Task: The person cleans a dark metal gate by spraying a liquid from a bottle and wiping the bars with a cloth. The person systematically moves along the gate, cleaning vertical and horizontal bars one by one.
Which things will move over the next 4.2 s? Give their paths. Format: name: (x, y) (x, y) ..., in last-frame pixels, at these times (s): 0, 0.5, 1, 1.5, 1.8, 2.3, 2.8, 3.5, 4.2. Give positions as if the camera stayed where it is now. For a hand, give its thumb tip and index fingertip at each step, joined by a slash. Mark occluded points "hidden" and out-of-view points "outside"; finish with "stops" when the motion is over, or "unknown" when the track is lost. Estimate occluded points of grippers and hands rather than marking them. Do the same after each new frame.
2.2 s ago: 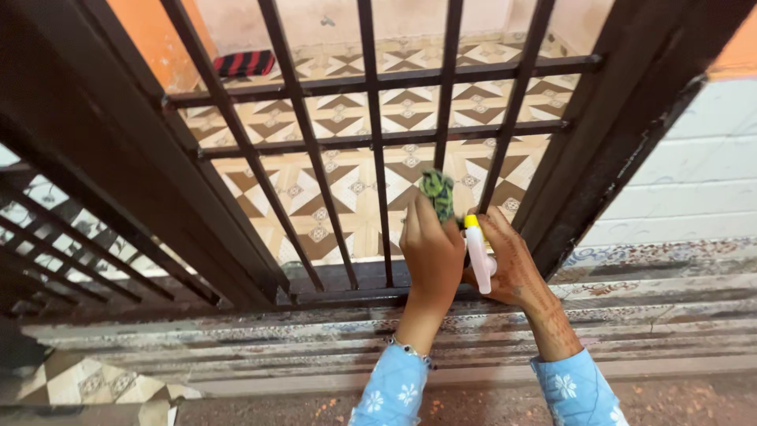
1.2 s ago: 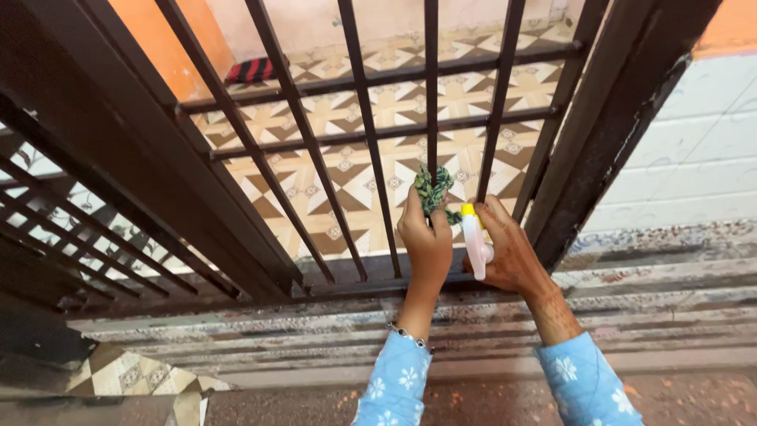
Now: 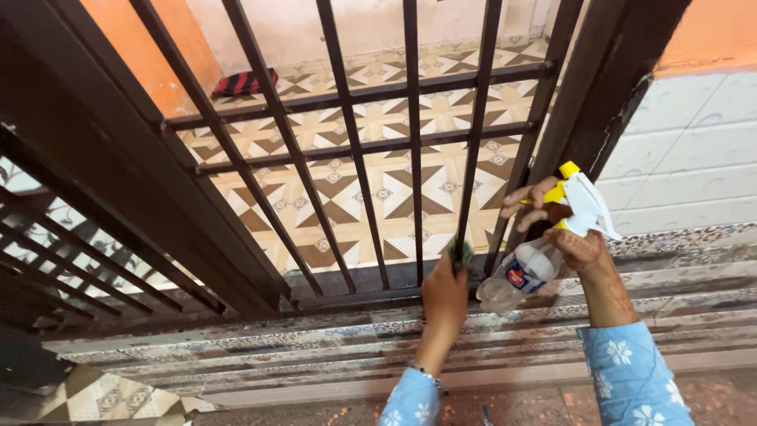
green patterned cloth: (460, 254) (478, 154) (449, 262) (533, 135) (526, 134) (482, 256) (492, 271) (495, 286) (443, 296)
clear spray bottle with white and yellow trigger: (542, 248) (549, 245) (538, 250) (572, 237) (575, 239) (567, 244) (569, 243) (562, 239) (564, 245)
left hand: (464, 262)/(455, 253) (494, 160)/(474, 168) (460, 270)/(454, 268) (534, 166)/(502, 148) (523, 159)/(512, 164) (497, 270)/(486, 273) (476, 277)/(475, 259) (482, 296)/(473, 266) (439, 313)/(437, 284)
right hand: (547, 236)/(535, 203) (556, 234)/(536, 201) (536, 235)/(523, 207) (562, 239)/(558, 199) (564, 242)/(563, 203) (555, 240)/(559, 205) (562, 240)/(562, 203) (554, 233)/(559, 199) (554, 236)/(559, 199)

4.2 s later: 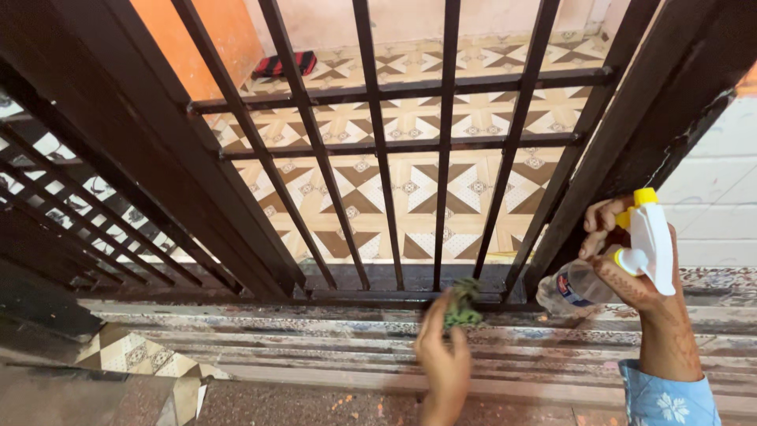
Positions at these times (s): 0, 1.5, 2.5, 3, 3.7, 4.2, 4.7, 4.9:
green patterned cloth: (462, 304) (450, 310) (429, 292) (385, 292) (370, 287) (367, 287) (371, 296) (415, 296)
clear spray bottle with white and yellow trigger: (604, 270) (504, 278) (501, 279) (506, 284) (505, 285) (505, 282) (501, 284) (495, 283)
left hand: (456, 321)/(457, 291) (437, 300)/(438, 284) (417, 289)/(415, 266) (366, 299)/(371, 266) (352, 303)/(357, 270) (348, 296)/(352, 271) (374, 307)/(363, 289) (415, 302)/(404, 289)
right hand: (593, 259)/(604, 217) (482, 275)/(493, 252) (486, 279)/(500, 234) (490, 286)/(509, 238) (489, 284)/(510, 242) (492, 284)/(515, 241) (486, 288)/(501, 252) (478, 286)/(490, 258)

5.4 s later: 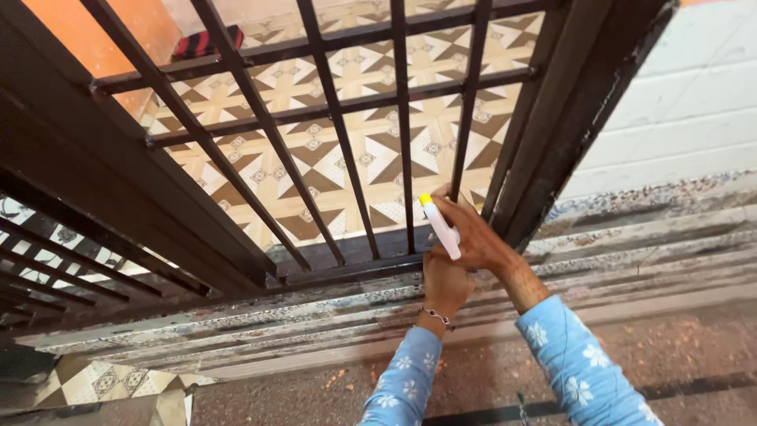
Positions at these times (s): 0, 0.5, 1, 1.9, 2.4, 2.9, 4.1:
green patterned cloth: (425, 253) (453, 235) (340, 268) (470, 232) (384, 270) (357, 269) (330, 245)
clear spray bottle with white and yellow trigger: (445, 232) (475, 239) (478, 245) (496, 235) (522, 234) (524, 246) (332, 320)
left hand: (471, 264)/(471, 242) (469, 267)/(467, 251) (346, 280)/(336, 265) (499, 274)/(495, 252) (385, 283)/(379, 262) (357, 299)/(354, 270) (331, 264)/(331, 259)
right hand: (435, 254)/(432, 198) (456, 254)/(452, 208) (457, 247)/(461, 220) (479, 252)/(472, 203) (501, 233)/(506, 203) (494, 227)/(545, 194) (317, 321)/(311, 287)

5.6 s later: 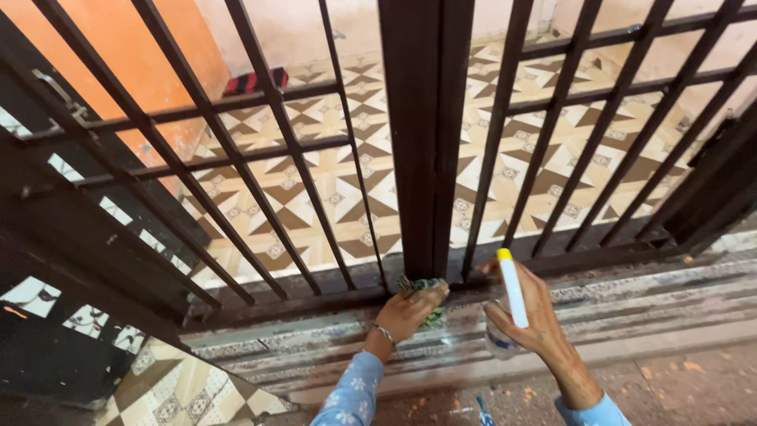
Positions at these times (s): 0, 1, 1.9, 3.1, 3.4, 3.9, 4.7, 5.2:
green patterned cloth: (423, 297) (436, 293) (441, 223) (440, 321) (435, 306) (454, 134) (483, 118) (427, 264)
clear spray bottle with white and yellow trigger: (509, 308) (506, 253) (491, 263) (486, 263) (489, 263) (489, 253) (487, 254) (471, 261)
left hand: (421, 303)/(447, 287) (428, 305)/(452, 287) (446, 243)/(459, 219) (440, 332)/(447, 311) (431, 307)/(440, 296) (441, 117)/(462, 87) (460, 87)/(493, 47) (443, 267)/(454, 248)
right hand: (491, 305)/(490, 266) (484, 249)/(485, 209) (461, 251)/(465, 209) (461, 252)/(458, 204) (462, 250)/(461, 201) (467, 246)/(465, 201) (465, 249)/(468, 210) (455, 263)/(463, 220)

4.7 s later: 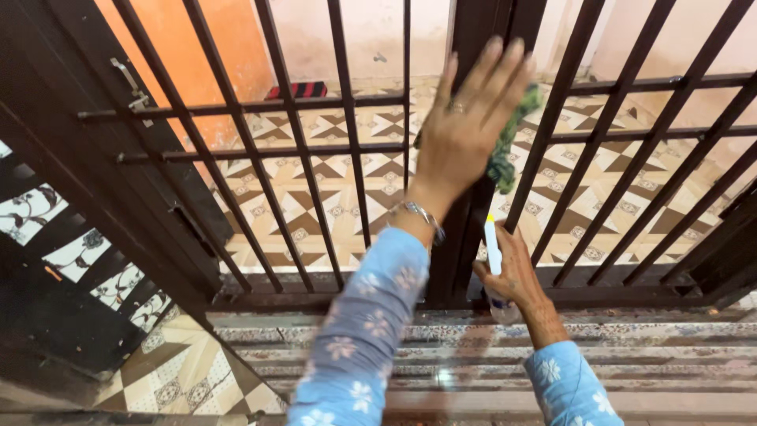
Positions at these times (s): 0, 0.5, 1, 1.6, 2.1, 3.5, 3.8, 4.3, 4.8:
green patterned cloth: (509, 142) (438, 276) (403, 359) (407, 210) (414, 177) (418, 267) (410, 184) (419, 255) (414, 188)
clear spray bottle with white and yellow trigger: (498, 272) (481, 278) (483, 289) (497, 250) (492, 253) (488, 255) stops
left hand: (491, 112)/(526, 79) (453, 281)/(467, 263) (389, 347)/(391, 329) (424, 222)/(418, 190) (412, 171)/(408, 174) (413, 272)/(404, 260) (415, 196)/(415, 192) (417, 256)/(412, 253) (426, 204)/(413, 188)
right hand: (477, 265)/(484, 228) (465, 278)/(478, 238) (463, 283)/(474, 241) (482, 228)/(482, 203) (484, 230)/(478, 212) (484, 239)/(484, 219) (483, 243)/(485, 221) (486, 246)/(485, 221) (485, 248)/(489, 226)

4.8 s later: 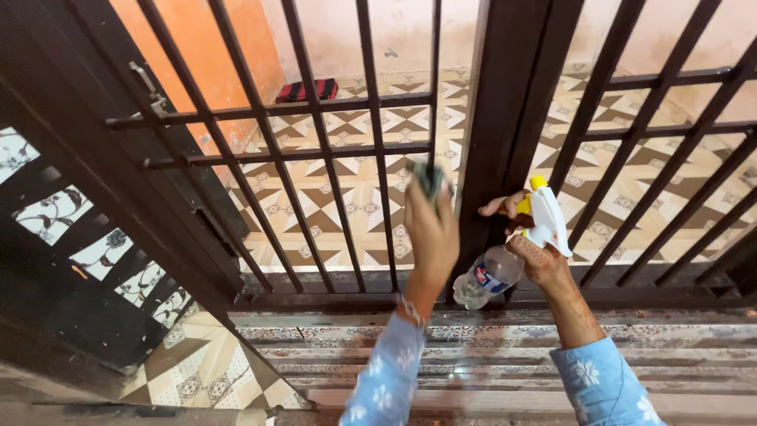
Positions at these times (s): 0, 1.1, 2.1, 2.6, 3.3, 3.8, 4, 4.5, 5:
green patterned cloth: (429, 180) (421, 273) (434, 323) (391, 172) (406, 282) (427, 178) (424, 236) (399, 249) (411, 221)
clear spray bottle with white and yellow trigger: (509, 251) (519, 250) (484, 276) (486, 264) (480, 266) (483, 254) (480, 259) (470, 255) (476, 252)
left hand: (442, 196)/(428, 180) (425, 311)/(426, 286) (438, 335)/(438, 318) (410, 195)/(389, 173) (413, 279)/(408, 280) (421, 174)/(419, 181) (422, 233)/(423, 239) (411, 254)/(409, 249) (413, 225)/(407, 219)
right hand: (506, 240)/(508, 217) (509, 241)/(520, 214) (464, 275)/(459, 242) (480, 247)/(472, 216) (482, 257)/(469, 216) (484, 249)/(476, 210) (483, 250)/(477, 221) (465, 252)/(469, 227) (468, 256)/(472, 233)

